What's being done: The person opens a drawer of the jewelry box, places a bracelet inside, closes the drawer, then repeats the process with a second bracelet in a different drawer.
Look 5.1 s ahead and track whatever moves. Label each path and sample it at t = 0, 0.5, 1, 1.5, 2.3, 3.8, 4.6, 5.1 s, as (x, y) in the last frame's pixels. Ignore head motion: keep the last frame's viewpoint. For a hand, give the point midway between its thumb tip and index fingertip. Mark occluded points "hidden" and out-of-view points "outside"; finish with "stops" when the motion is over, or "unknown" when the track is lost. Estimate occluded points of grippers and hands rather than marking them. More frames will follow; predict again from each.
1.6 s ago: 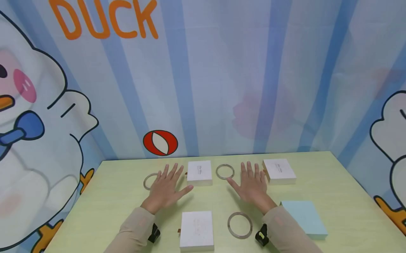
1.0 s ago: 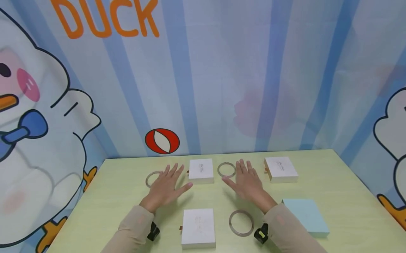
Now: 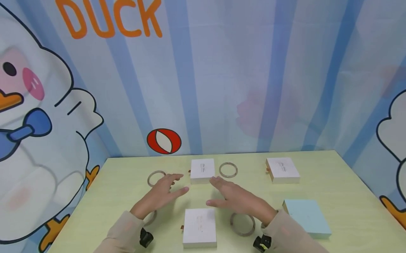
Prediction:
left hand: (187, 177) (184, 187) (184, 196) (180, 205) (185, 218) stops
right hand: (207, 184) (202, 195) (196, 204) (192, 211) (192, 219) stops

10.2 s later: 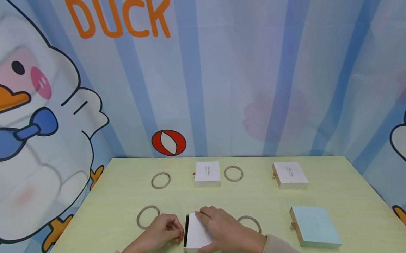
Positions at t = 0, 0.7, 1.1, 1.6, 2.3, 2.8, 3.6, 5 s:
left hand: (184, 223) (184, 223) (183, 223) (183, 223) (182, 223) (181, 223) (179, 223) (175, 223)

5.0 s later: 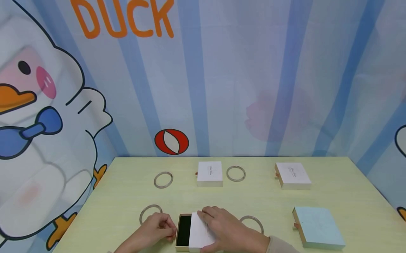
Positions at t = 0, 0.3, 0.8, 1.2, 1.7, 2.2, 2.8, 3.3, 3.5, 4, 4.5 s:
left hand: (178, 222) (177, 222) (175, 222) (173, 222) (172, 222) (171, 221) stops

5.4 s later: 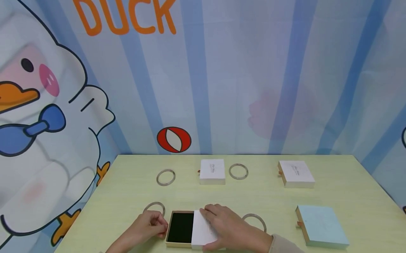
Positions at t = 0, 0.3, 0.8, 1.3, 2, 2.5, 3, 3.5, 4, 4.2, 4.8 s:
left hand: (170, 219) (170, 218) (169, 213) (167, 201) (166, 201) (166, 202) (165, 204) (165, 204) (165, 203) (167, 202) (171, 202)

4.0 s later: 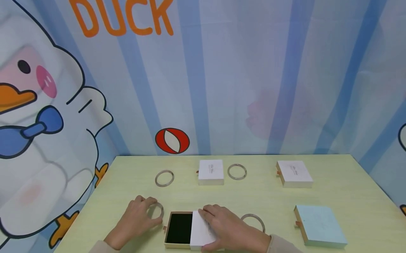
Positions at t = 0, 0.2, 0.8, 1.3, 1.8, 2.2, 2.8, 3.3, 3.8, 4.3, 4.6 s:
gray bangle bracelet: (153, 213) (154, 212) (159, 211) (164, 212) (168, 215) (171, 218) (175, 222) (178, 224) (179, 225) stops
left hand: (164, 204) (166, 203) (170, 203) (175, 205) (179, 208) (181, 211) (184, 214) (187, 217) (189, 218) stops

